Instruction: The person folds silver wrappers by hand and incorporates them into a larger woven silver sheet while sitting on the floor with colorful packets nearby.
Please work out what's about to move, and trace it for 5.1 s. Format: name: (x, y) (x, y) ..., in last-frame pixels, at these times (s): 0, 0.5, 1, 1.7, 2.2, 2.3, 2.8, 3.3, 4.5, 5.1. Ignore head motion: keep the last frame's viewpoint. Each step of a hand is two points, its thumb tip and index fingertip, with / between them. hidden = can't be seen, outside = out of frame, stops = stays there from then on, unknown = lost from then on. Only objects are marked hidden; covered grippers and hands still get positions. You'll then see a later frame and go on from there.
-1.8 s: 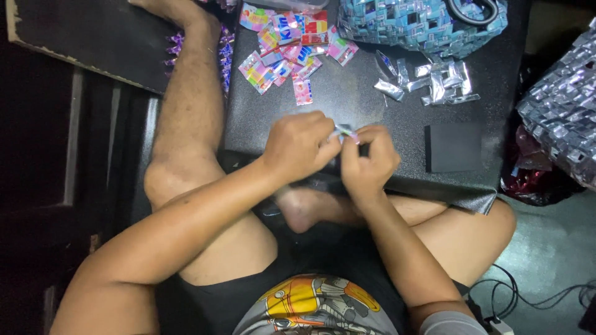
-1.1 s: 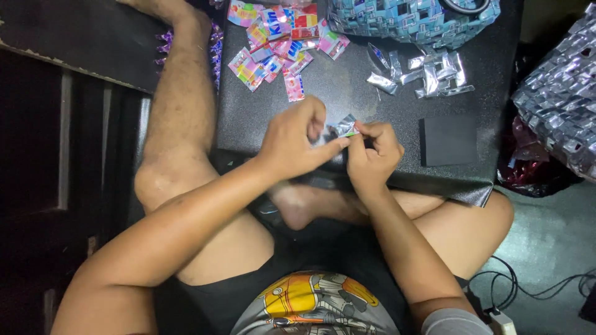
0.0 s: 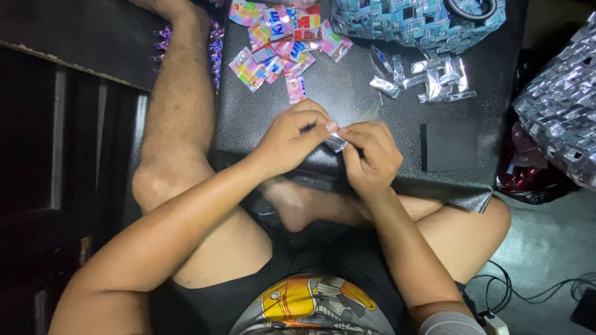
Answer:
small foil wrapper, silver with a colorful printed side: (335, 141) (342, 142) (342, 146) (343, 154) (344, 151) (344, 154) (347, 149) (349, 131) (346, 127) (357, 133)
left hand: (330, 127)/(327, 141) (339, 134)/(336, 139) (337, 136)/(337, 139) (341, 170)/(342, 149) (334, 166)/(339, 151) (337, 168)/(342, 151) (341, 151)/(333, 147) (341, 150)/(336, 152) (343, 136)/(336, 117) (346, 150)/(351, 116)
right hand: (346, 134)/(340, 133) (350, 133)/(352, 137) (351, 139)/(353, 138) (354, 147)/(353, 157) (359, 142)/(360, 156) (355, 141)/(353, 150) (350, 143)/(359, 151) (359, 135)/(369, 129) (360, 133)/(353, 134) (374, 130)/(363, 146)

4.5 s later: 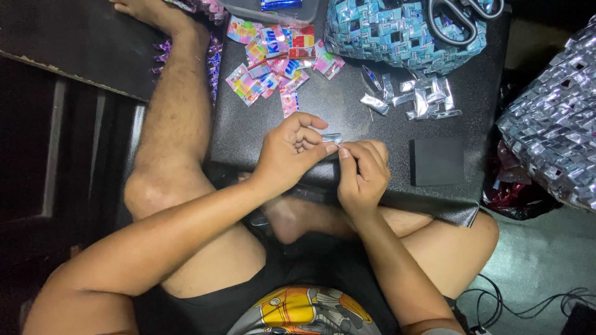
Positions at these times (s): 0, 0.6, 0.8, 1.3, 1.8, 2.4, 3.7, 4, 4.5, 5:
small foil wrapper, silver with a colorful printed side: (332, 140) (343, 146) (344, 140) (341, 136) (344, 139) (331, 149) (334, 150) (335, 152) (337, 150) (344, 144)
left hand: (329, 149)/(322, 129) (332, 162)/(336, 129) (336, 164)/(335, 108) (337, 166)/(326, 101) (326, 147)/(329, 113) (314, 141)/(329, 131) (318, 145)/(324, 139) (321, 145)/(320, 144) (317, 144)/(321, 147) (347, 132)/(340, 123)
right hand: (345, 146)/(338, 147) (359, 143)/(349, 158) (362, 140)/(348, 159) (358, 141)/(352, 155) (351, 149)/(343, 154) (339, 154)/(337, 162) (347, 149)/(347, 147) (348, 150)/(349, 148) (355, 151)/(348, 146) (349, 167)/(347, 153)

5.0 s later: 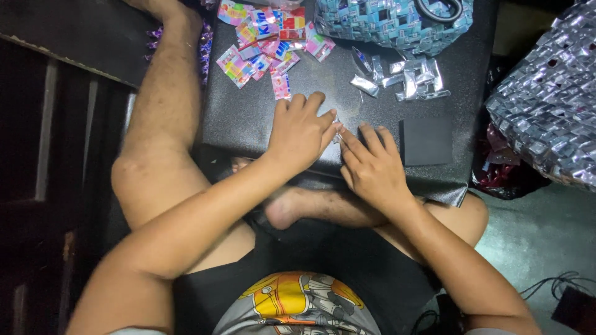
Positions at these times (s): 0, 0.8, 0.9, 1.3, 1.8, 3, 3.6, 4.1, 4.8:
flat black square box: (426, 141) (412, 148) (389, 147) (370, 141) (368, 143) (368, 139) (364, 143) (360, 141) (361, 149)
left hand: (340, 120)/(333, 112) (346, 143)/(341, 122) (345, 144)/(341, 121) (344, 146)/(343, 122) (342, 147)/(340, 121) (342, 146)/(340, 132) (342, 147)/(338, 130) (342, 146)/(340, 126) (344, 148)/(341, 125)
right hand: (342, 155)/(340, 142) (395, 175)/(393, 134) (374, 175)/(373, 137) (354, 166)/(350, 140) (351, 166)/(348, 140) (347, 162)/(348, 133) (350, 167)/(349, 139) (346, 165)/(347, 134) (352, 172)/(348, 144)

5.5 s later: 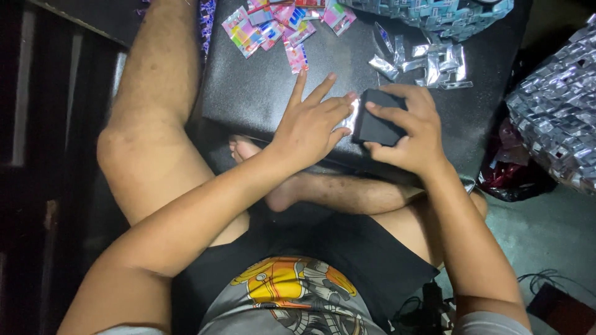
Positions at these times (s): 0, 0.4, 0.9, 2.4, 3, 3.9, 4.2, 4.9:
small foil wrapper, silver with a colorful printed side: (352, 115) (351, 113) (350, 117) (348, 118) (358, 115) (342, 117) (344, 119) (343, 124)
flat black square box: (382, 118) (377, 119) (377, 127) (373, 124) (423, 140) (438, 140) stops
left hand: (351, 130)/(348, 111) (350, 129)/(349, 111) (350, 129)/(350, 112) (354, 129)/(351, 109) (348, 126)/(351, 111) (337, 128)/(333, 115) (335, 118)/(338, 115) (333, 113)/(344, 111)
right hand: (360, 139)/(366, 103) (356, 141)/(360, 106) (357, 150)/(359, 119) (353, 150)/(355, 119) (395, 159)/(406, 127) (351, 113)/(358, 90) (351, 116)/(352, 104) (359, 115)/(361, 115)

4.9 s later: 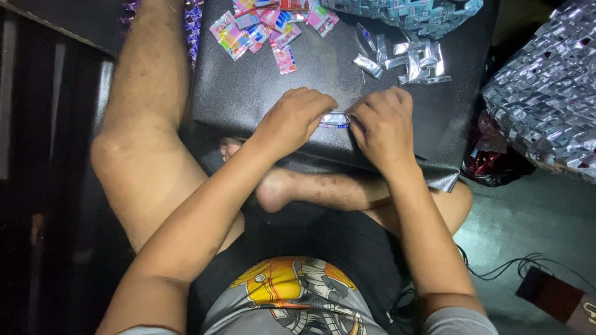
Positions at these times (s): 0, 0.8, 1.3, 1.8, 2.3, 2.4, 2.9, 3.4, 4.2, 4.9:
left hand: (324, 109)/(334, 107) (330, 116)/(336, 120) (341, 111)/(340, 94) (343, 123)/(340, 100) (335, 115)/(337, 100) (333, 118)/(337, 105) (331, 111)/(332, 111) (326, 115)/(327, 115) (332, 122)/(332, 105) (339, 133)/(339, 103)
right hand: (349, 111)/(351, 111) (353, 125)/(351, 124) (338, 149)/(336, 132) (349, 149)/(342, 141) (342, 126)/(349, 124) (345, 124)/(350, 122) (346, 125)/(350, 126) (347, 125)/(348, 127) (347, 135)/(347, 131) (392, 155)/(421, 106)

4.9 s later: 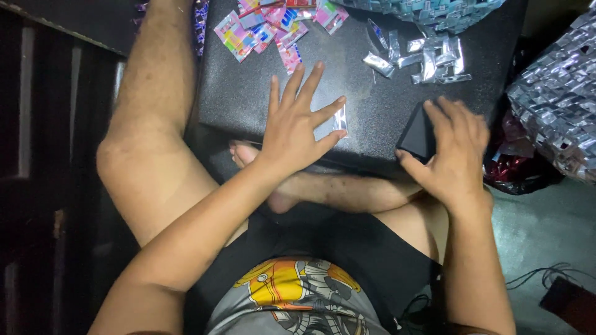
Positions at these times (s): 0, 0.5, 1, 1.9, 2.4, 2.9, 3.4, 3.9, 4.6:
flat black square box: (430, 133) (371, 131) (369, 127) (369, 118) (367, 124) (368, 125) (371, 137) (374, 120) (399, 127)
left hand: (343, 133)/(343, 102) (342, 133)/(350, 97) (341, 134)/(348, 98) (341, 130)/(335, 127) (342, 127)/(335, 124) (342, 130)/(337, 121) (335, 134)/(342, 111) (339, 134)/(335, 126) (342, 133)/(337, 125)
right hand: (399, 156)/(430, 105) (352, 157)/(356, 125) (349, 152)/(354, 120) (345, 141)/(352, 111) (346, 149)/(351, 122) (344, 147)/(350, 120) (347, 160)/(349, 127) (343, 141)/(354, 110) (366, 125)/(383, 106)

